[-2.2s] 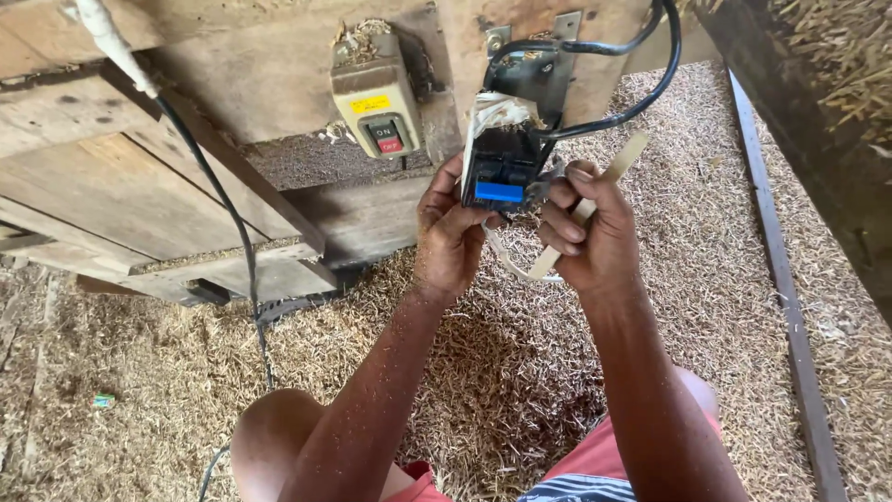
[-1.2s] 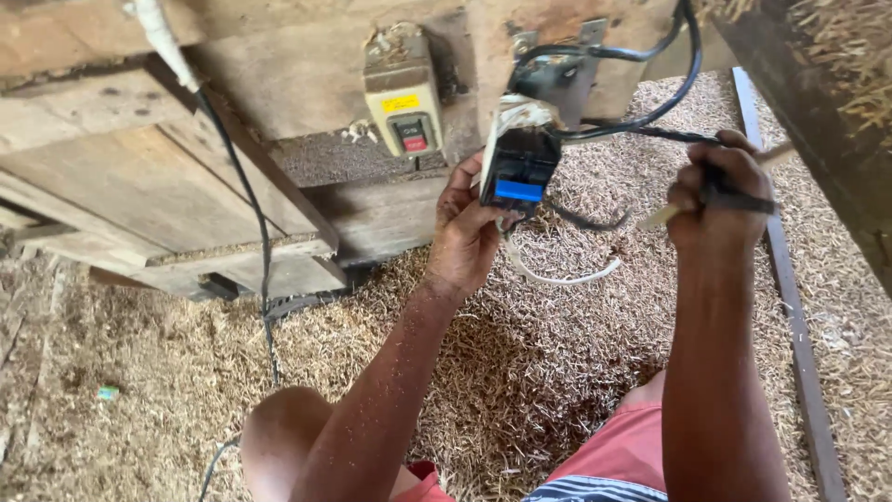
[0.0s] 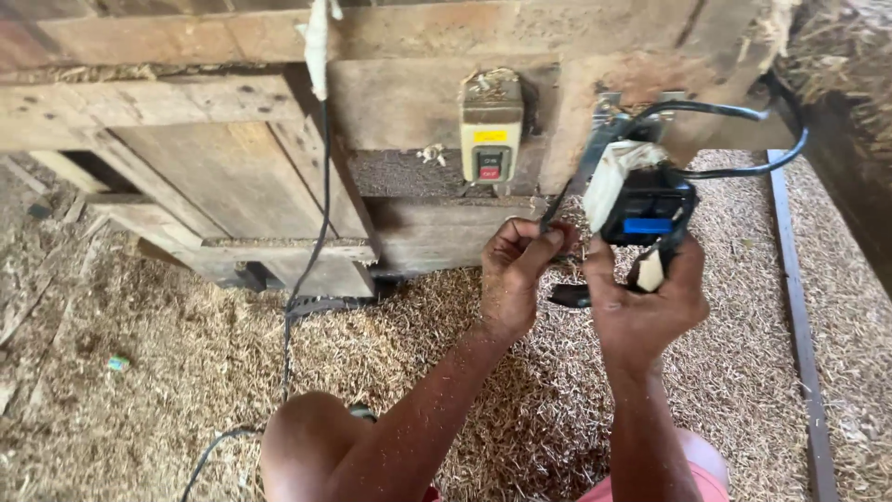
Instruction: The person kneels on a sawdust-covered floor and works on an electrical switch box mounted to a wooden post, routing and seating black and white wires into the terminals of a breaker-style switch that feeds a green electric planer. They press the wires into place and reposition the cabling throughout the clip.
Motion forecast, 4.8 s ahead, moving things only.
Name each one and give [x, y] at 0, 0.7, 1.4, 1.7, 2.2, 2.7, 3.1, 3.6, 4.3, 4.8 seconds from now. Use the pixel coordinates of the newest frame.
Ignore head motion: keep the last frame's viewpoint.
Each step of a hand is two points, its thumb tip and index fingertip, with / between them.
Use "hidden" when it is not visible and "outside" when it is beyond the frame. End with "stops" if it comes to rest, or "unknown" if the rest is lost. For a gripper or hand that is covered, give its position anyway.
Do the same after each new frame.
flat pale wooden stick: [651, 271] [611, 270] [614, 277] [614, 283] [621, 278] [620, 280] [630, 272] [654, 313] [567, 408] [597, 301]
black rubber strip: [560, 204] [563, 224] [533, 216] [539, 220] [561, 233] [579, 242] [574, 232] [630, 249] [605, 263] [608, 259]
black circuit breaker with blue lever: [647, 202] [606, 202] [606, 203] [613, 202] [617, 201] [608, 208] [597, 202] [590, 209] [608, 200] [617, 199]
left hand: [551, 228]/[551, 230] [539, 270]/[554, 256] [504, 249]/[513, 238] [512, 250]/[521, 240] [538, 268]/[544, 257] [576, 296]/[586, 273] [599, 299]/[603, 239] [597, 299]/[600, 245] [609, 292]/[612, 249] [597, 275]/[621, 246]
right hand: [601, 235]/[647, 222] [578, 235]/[623, 213] [569, 237]/[616, 226] [574, 237]/[631, 219] [586, 237]/[636, 217] [570, 241]/[610, 226] [590, 239]/[612, 220] [623, 277]/[632, 257] [547, 359]/[548, 347] [579, 282]/[566, 280]

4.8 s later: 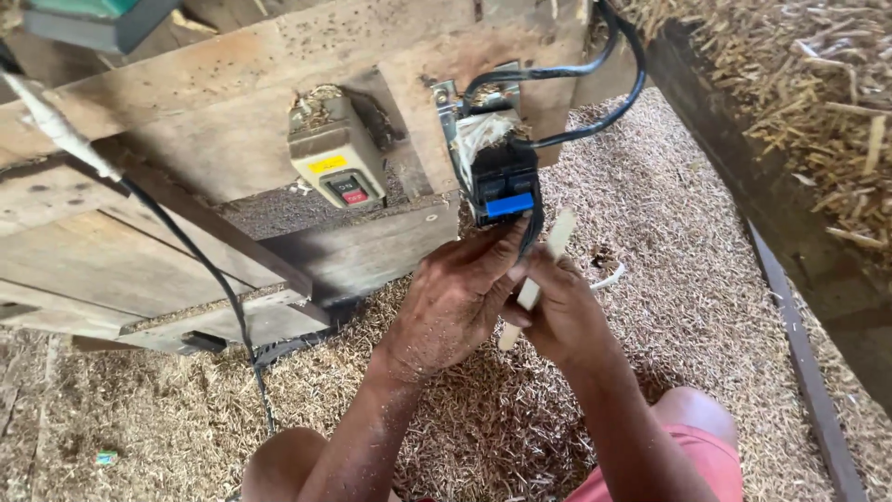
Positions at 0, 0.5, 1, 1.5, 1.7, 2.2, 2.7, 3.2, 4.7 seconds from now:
flat pale wooden stick: [537, 279] [625, 248] [591, 211] [597, 232] [603, 234] [626, 212] [634, 227] [660, 178] [613, 157]
black rubber strip: [531, 234] [549, 211] [522, 222] [512, 229] [501, 226] [527, 228] [534, 244] [562, 210] [556, 178]
left hand: [520, 259]/[537, 219] [484, 259]/[523, 221] [491, 266]/[514, 222] [490, 260]/[506, 216] [486, 255]/[478, 225] [489, 245]/[495, 221] [484, 228]/[473, 222] [468, 238]/[483, 230] [466, 216]/[473, 205]
right hand: [512, 265]/[500, 266] [604, 218]/[591, 235] [561, 212]/[544, 198] [545, 213]/[540, 220] [553, 213]/[545, 211] [572, 233]/[546, 212] [594, 261]/[543, 225] [593, 182]/[596, 187] [589, 152]/[577, 123]

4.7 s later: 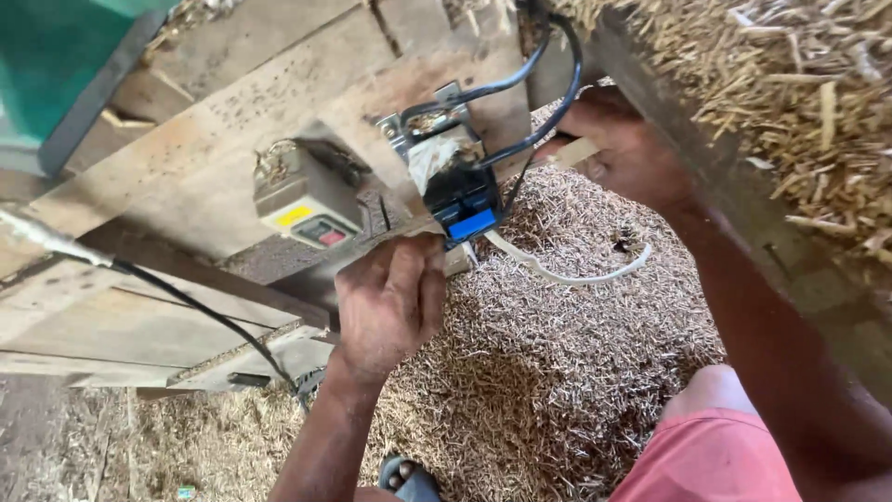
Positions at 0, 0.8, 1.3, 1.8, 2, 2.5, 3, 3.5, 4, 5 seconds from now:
flat pale wooden stick: [578, 151] [701, 186] [686, 212] [699, 200] [683, 224] [657, 240] [643, 217] [587, 181] [552, 152] [554, 195]
black rubber strip: [516, 188] [560, 225] [570, 208] [552, 222] [542, 272] [540, 285] [537, 284] [548, 261] [538, 246] [541, 276]
left hand: [426, 249]/[428, 238] [452, 250]/[438, 239] [444, 258]/[434, 241] [429, 268]/[421, 258] [432, 270]/[423, 263] [437, 263]/[428, 254] [448, 270]/[437, 259] [467, 254]/[460, 248] [457, 260]/[453, 259] [451, 276]/[454, 262]
right hand: [552, 149]/[531, 123] [665, 211]/[658, 190] [768, 136]/[745, 136] [765, 125]/[741, 128] [648, 185]/[631, 179] [636, 211]/[617, 204] [600, 194]/[597, 194] [542, 159]/[531, 158] [532, 144]/[530, 139] [535, 179]/[496, 159]

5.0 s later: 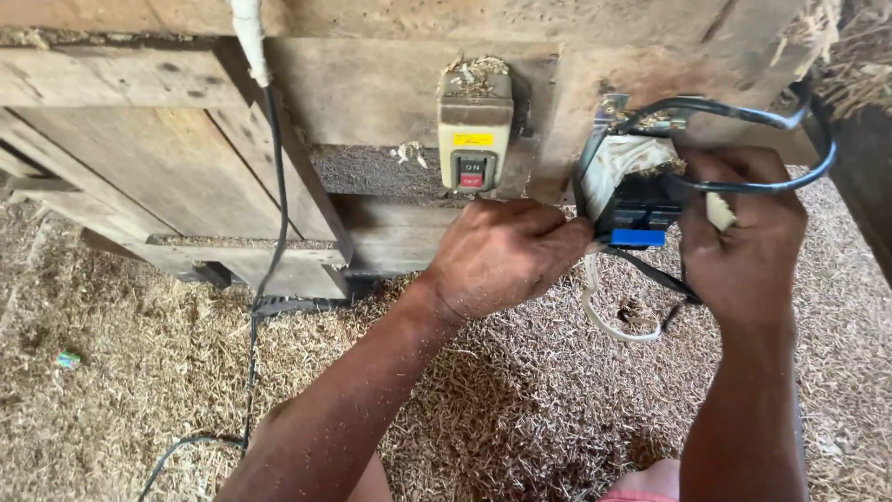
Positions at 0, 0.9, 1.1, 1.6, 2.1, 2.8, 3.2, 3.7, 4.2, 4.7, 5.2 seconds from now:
flat pale wooden stick: [719, 211] [701, 179] [724, 191] [735, 211] [749, 190] [728, 184] [752, 186] [751, 176] [742, 174] [751, 164] [749, 182]
black rubber strip: [662, 278] [660, 249] [661, 258] [674, 256] [670, 251] [656, 251] [670, 249] [658, 246] [647, 252] [650, 261] [657, 260]
left hand: [565, 238]/[579, 225] [589, 233]/[587, 218] [590, 232]/[587, 217] [594, 232]/[591, 214] [597, 230]/[587, 216] [588, 225]/[577, 217] [571, 210]/[591, 209] [578, 207]/[596, 206] [582, 216]/[595, 206] [585, 219]/[599, 208] [585, 220]/[590, 216]
right hand: [703, 189]/[688, 150] [685, 162]/[696, 132] [686, 175]/[686, 141] [690, 195]/[700, 190] [705, 172]/[706, 166] [697, 167]/[691, 140] [699, 177]/[694, 167] [718, 159]/[711, 135] [682, 148]/[702, 124] [712, 163]/[697, 152] [710, 163]/[696, 146]

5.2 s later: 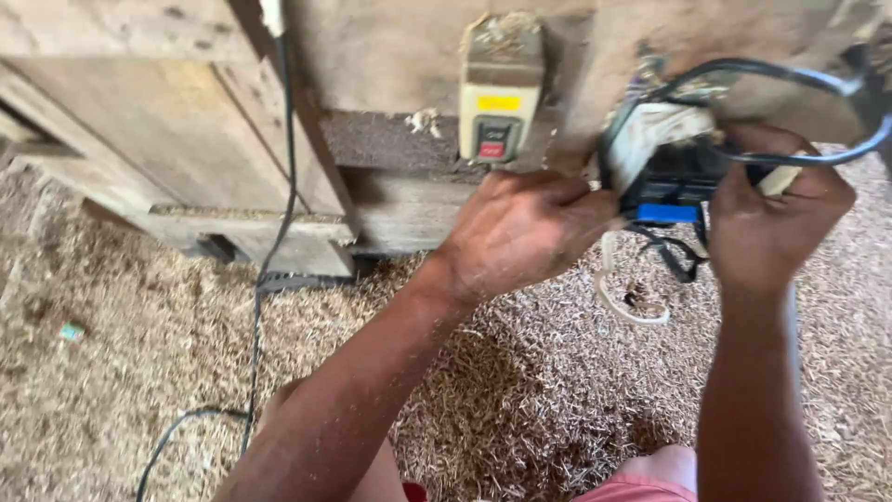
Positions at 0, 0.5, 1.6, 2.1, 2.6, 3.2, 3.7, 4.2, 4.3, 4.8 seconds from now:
flat pale wooden stick: [779, 179] [752, 169] [780, 317] [756, 186] [736, 78] [573, 24] [600, 6] [844, 329] [860, 339] [755, 144]
black rubber strip: [675, 255] [659, 246] [693, 250] [677, 245] [675, 236] [673, 239] [675, 237] [688, 234] [685, 223] [677, 224]
left hand: [604, 209]/[610, 204] [605, 208]/[604, 201] [594, 205]/[598, 204] [595, 211]/[609, 195] [588, 202]/[606, 193] [593, 208]/[618, 193] [592, 200]/[614, 188] [589, 195]/[611, 187] [586, 197]/[608, 183] [615, 195]/[605, 186]
right hand: [739, 156]/[726, 137] [727, 142]/[721, 132] [861, 320]/[827, 258] unknown

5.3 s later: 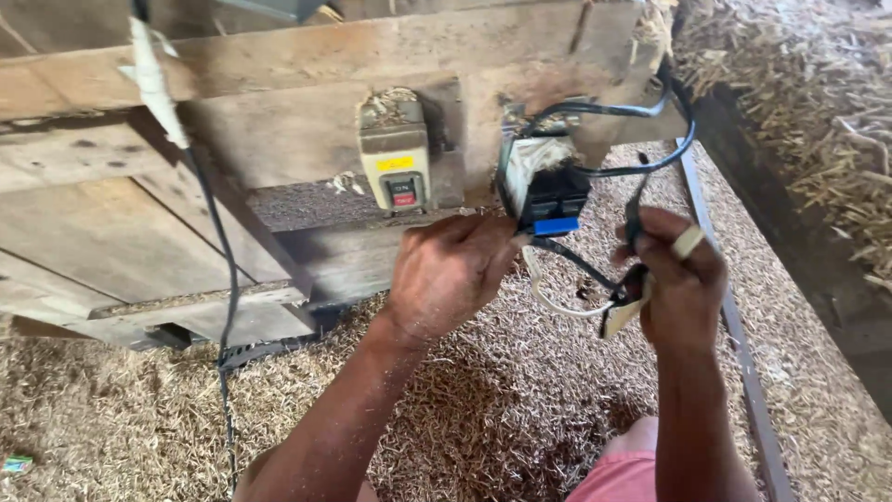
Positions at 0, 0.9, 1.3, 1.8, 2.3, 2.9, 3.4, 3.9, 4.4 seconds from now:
flat pale wooden stick: [652, 282] [622, 287] [659, 316] [695, 282] [673, 315] [667, 247] [646, 240] [643, 190] [640, 198]
black rubber strip: [588, 268] [561, 278] [581, 271] [596, 272] [596, 289] [576, 276] [580, 272] [590, 268] [587, 266]
left hand: [525, 243]/[516, 236] [517, 251]/[530, 236] [519, 242]/[527, 240] [523, 249]/[534, 241] [513, 244]/[525, 229] [520, 237]/[514, 203] [524, 234]/[524, 208] stops
right hand: [652, 241]/[649, 218] [584, 255]/[584, 255] [607, 295]/[619, 266] [646, 257]/[651, 249] [654, 274]/[648, 279] [650, 217]/[641, 221] [639, 197]/[626, 200] [611, 157]/[600, 163] [604, 166]/[615, 150]

